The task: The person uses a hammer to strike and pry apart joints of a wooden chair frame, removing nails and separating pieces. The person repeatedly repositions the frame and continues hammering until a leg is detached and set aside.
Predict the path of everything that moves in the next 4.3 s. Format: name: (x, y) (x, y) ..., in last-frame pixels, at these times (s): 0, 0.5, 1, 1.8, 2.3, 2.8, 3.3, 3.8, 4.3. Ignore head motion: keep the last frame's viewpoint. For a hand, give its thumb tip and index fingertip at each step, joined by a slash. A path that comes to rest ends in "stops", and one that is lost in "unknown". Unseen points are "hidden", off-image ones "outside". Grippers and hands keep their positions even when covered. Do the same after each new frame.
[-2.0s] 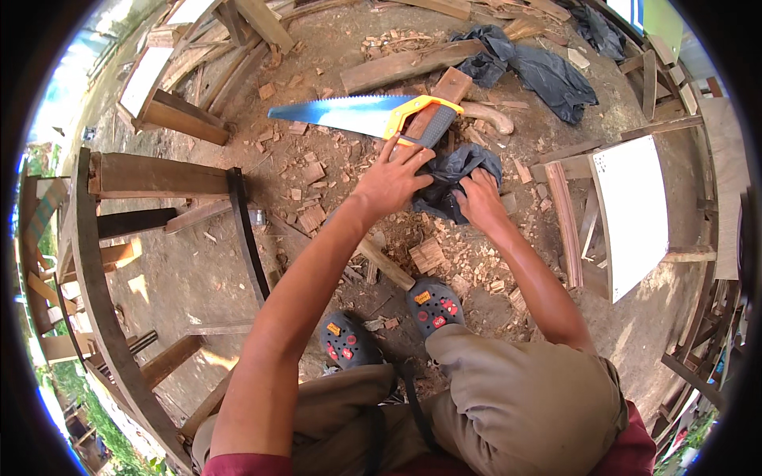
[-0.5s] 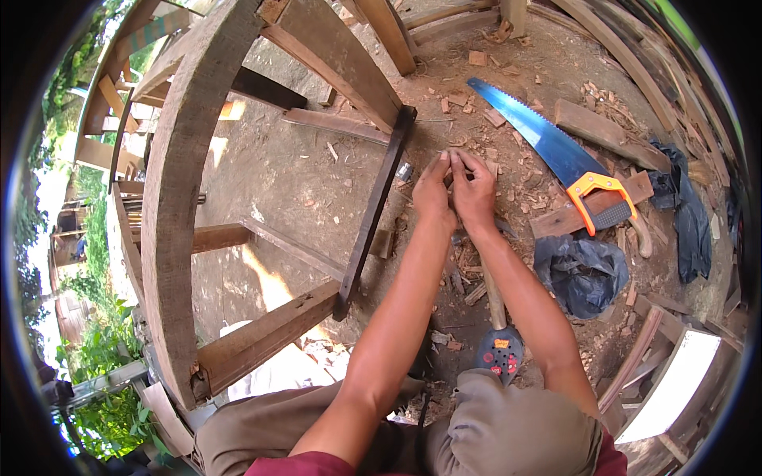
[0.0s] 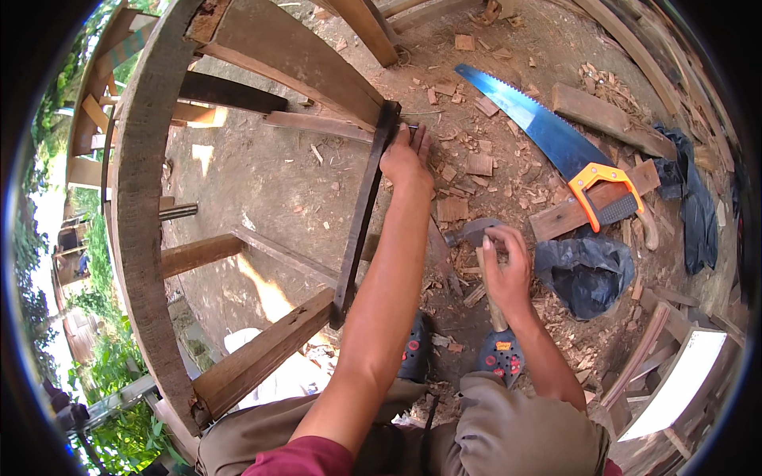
claw hammer with wooden handle: (483, 259) (485, 257) (457, 173) (440, 170) (513, 155) (491, 150) (479, 163) (453, 187) (459, 180)
wooden chair frame: (226, 190) (226, 190) (226, 190) (226, 190) (217, 209) (226, 196) (217, 180) (209, 181) (212, 175)
left hand: (403, 127)/(406, 126) (402, 125)/(403, 123) (399, 124)/(400, 120) (392, 126)/(397, 124) (389, 170)/(371, 170) (398, 168)/(384, 183) (402, 170)/(388, 180) (399, 167)/(392, 176) (400, 170)/(396, 181)
right hand: (487, 242)/(489, 231) (481, 265)/(493, 252) (442, 169)/(453, 168) (425, 169)/(440, 162) (498, 148)/(498, 146) (477, 144)/(479, 148) (475, 149)/(473, 153) (454, 173)/(447, 175) (447, 162)/(441, 170)

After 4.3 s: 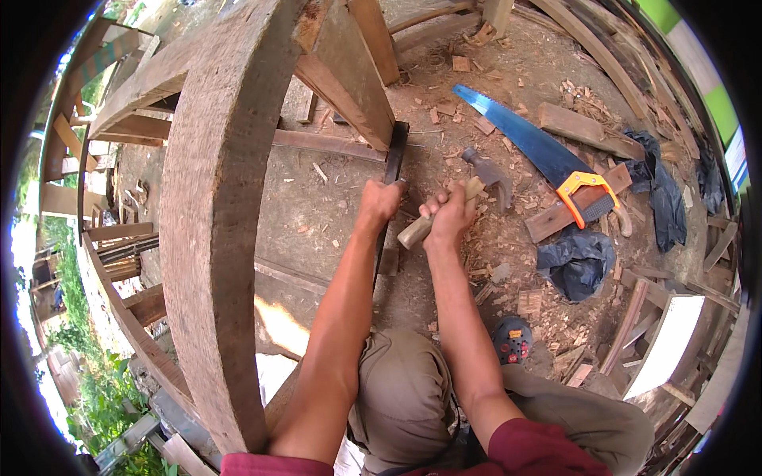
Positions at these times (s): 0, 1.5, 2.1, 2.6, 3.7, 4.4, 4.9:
claw hammer with wooden handle: (464, 194) (455, 195) (473, 181) (445, 182) (483, 198) (505, 200) (446, 208)
wooden chair frame: (238, 202) (244, 230) (242, 220) (242, 216) (244, 213) (243, 208) (243, 215)
left hand: (401, 187)/(396, 196) (402, 168)/(375, 131) (397, 169)/(371, 132) (397, 169)/(370, 133) (395, 169)/(370, 135) (393, 169)/(367, 137) (391, 152)/(362, 129)
right hand: (453, 179)/(447, 186) (454, 185)/(444, 187) (465, 174)/(451, 174) (452, 178)/(439, 181) (455, 182)/(446, 187) (479, 181)/(467, 184) (453, 204)/(435, 202)

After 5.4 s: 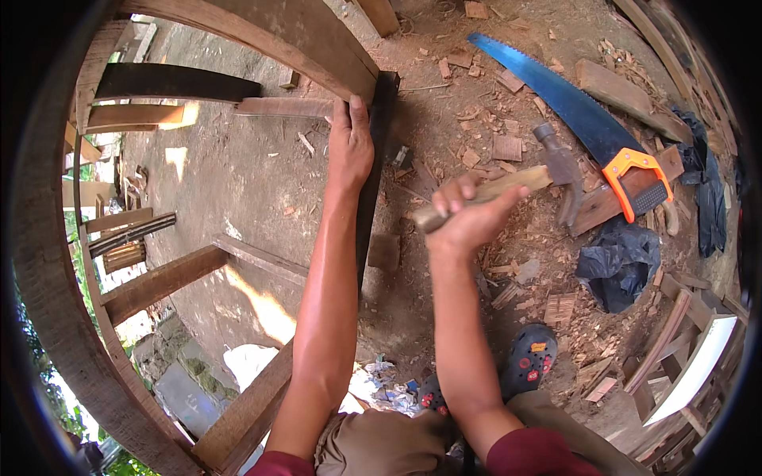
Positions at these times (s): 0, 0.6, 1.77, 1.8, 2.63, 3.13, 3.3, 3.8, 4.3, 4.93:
claw hammer with wooden handle: (518, 183) (459, 157) (506, 170) (527, 179) (483, 154) (446, 155) (416, 156) (522, 258) (522, 272) (511, 244)
wooden chair frame: (176, 196) (173, 198) (175, 207) (176, 207) (186, 196) (184, 204) (187, 208) (209, 286) stops
left hand: (358, 102)/(355, 90) (350, 96)/(350, 85) (342, 107)/(339, 99) (346, 107)/(341, 98) (347, 99)/(344, 89) (342, 102)/(340, 92) (348, 103)/(341, 93) (472, 195)/(451, 154) (474, 349)/(469, 335) (301, 385)/(262, 336)
right hand: (499, 181)/(459, 181) (467, 168)/(431, 180) (506, 175)/(457, 181) (505, 175)/(457, 179) (457, 146)/(420, 167) (451, 157)/(418, 172) (424, 156)/(405, 183) (554, 275)/(556, 252) (563, 282)/(563, 255) (538, 259)/(530, 233)

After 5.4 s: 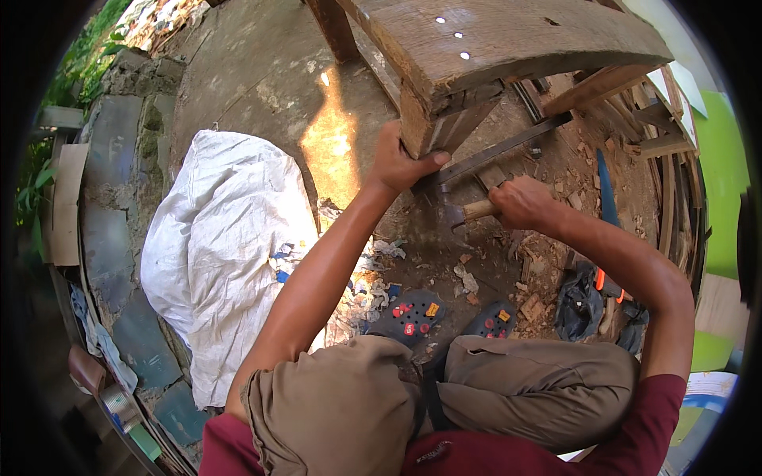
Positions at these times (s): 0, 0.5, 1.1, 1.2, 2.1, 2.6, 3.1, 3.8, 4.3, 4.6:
claw hammer with wooden handle: (474, 212) (477, 240) (477, 253) (479, 253) (458, 231) (451, 237) (455, 243) (447, 252) (450, 246) (453, 231)
wooden chair frame: (476, 71) (472, 69) (472, 71) (470, 71) (469, 69) (466, 66) (467, 68) (459, 67) (452, 67) (447, 67)
left hand: (450, 157)/(438, 125) (451, 157)/(439, 124) (445, 158)/(435, 126) (443, 157)/(433, 125) (440, 158)/(429, 111) (439, 157)/(428, 111) (435, 184)/(415, 135) (418, 195)/(403, 158) stops
right hand: (503, 212)/(507, 209) (504, 219)/(507, 211) (500, 247)/(499, 235) (500, 249)/(499, 237) (457, 247)/(464, 243) (453, 247)/(461, 241) (456, 258)/(463, 253) (448, 253)/(455, 246) (446, 256)/(453, 252) (453, 246)/(461, 244)

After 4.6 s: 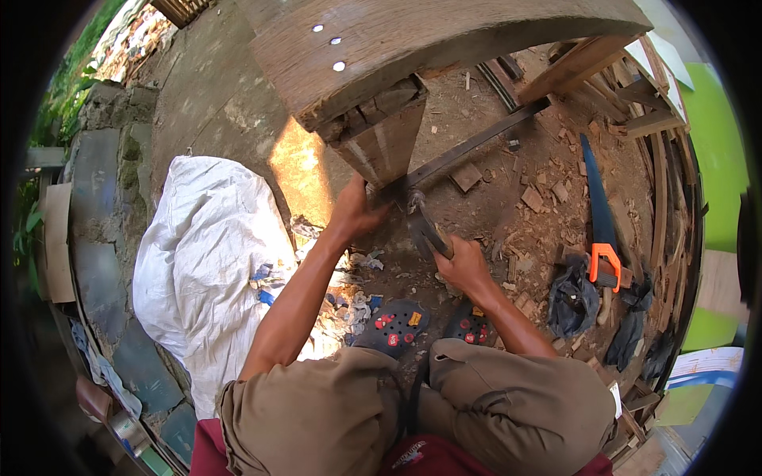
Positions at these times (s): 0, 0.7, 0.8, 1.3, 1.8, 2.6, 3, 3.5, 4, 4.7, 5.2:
claw hammer with wooden handle: (431, 238) (412, 255) (416, 244) (407, 245) (419, 230) (407, 241) (410, 241) (409, 239) (402, 255) (504, 243) (543, 238)
wooden chair frame: (411, 65) (388, 64) (382, 59) (332, 53) (328, 46) (319, 49) (323, 46) (318, 45) (317, 46) (371, 52) (364, 57)
left hand: (392, 202)/(375, 162) (387, 203)/(375, 167) (388, 204)/(380, 169) (385, 204)/(376, 169) (382, 205)/(374, 172) (375, 204)/(369, 176) (384, 204)/(380, 176) (379, 206)/(376, 176) (381, 205)/(378, 174) (379, 187)/(380, 140) (314, 165)/(328, 154)
right hand: (432, 254)/(441, 251) (417, 266)/(423, 255) (423, 261)/(428, 253) (420, 260)/(430, 253) (426, 258)/(436, 249) (419, 259)/(426, 247) (428, 258)/(436, 247) (434, 255)/(439, 243) (441, 250)/(443, 245) (501, 268)/(511, 269) (535, 233)/(532, 256)

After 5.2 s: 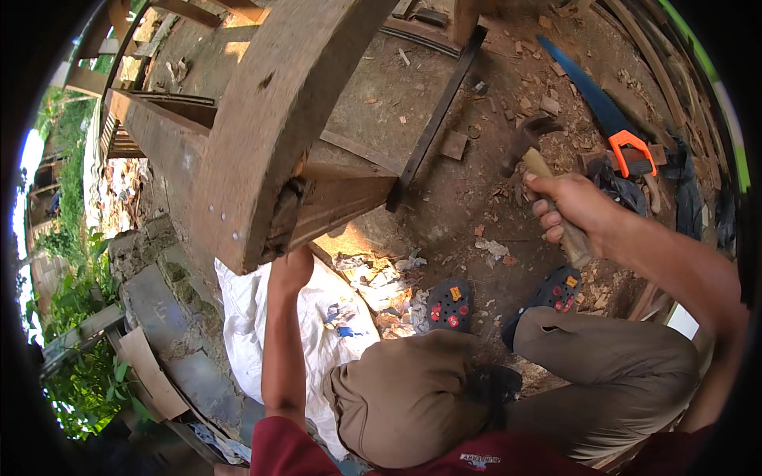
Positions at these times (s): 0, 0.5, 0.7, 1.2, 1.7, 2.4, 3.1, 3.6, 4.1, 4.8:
claw hammer with wooden handle: (542, 176) (422, 229) (421, 233) (435, 250) (415, 208) (397, 221) (418, 255) (413, 240) (413, 243) (419, 247)
wooden chair frame: (298, 113) (298, 29) (306, 10) outside outside outside (313, 13) (311, 24) (310, 25) (328, 26)
left hand: (315, 223)/(322, 206) (403, 30)/(316, 24) (386, 42)/(317, 37) (385, 43)/(320, 27) (384, 37)/(320, 23) (374, 28)/(315, 18) outside/(286, 33) (325, 72)/(304, 125) (324, 196)/(322, 211) (342, 200)/(334, 216)
right hand: (531, 176)/(539, 199) (426, 219)/(403, 235) (418, 226)/(389, 232) (444, 239)/(420, 239) (413, 214)/(386, 222) (408, 230)/(383, 238) (417, 254)/(388, 253) (409, 238)/(383, 243) (409, 244)/(385, 245) (414, 250)/(389, 253)

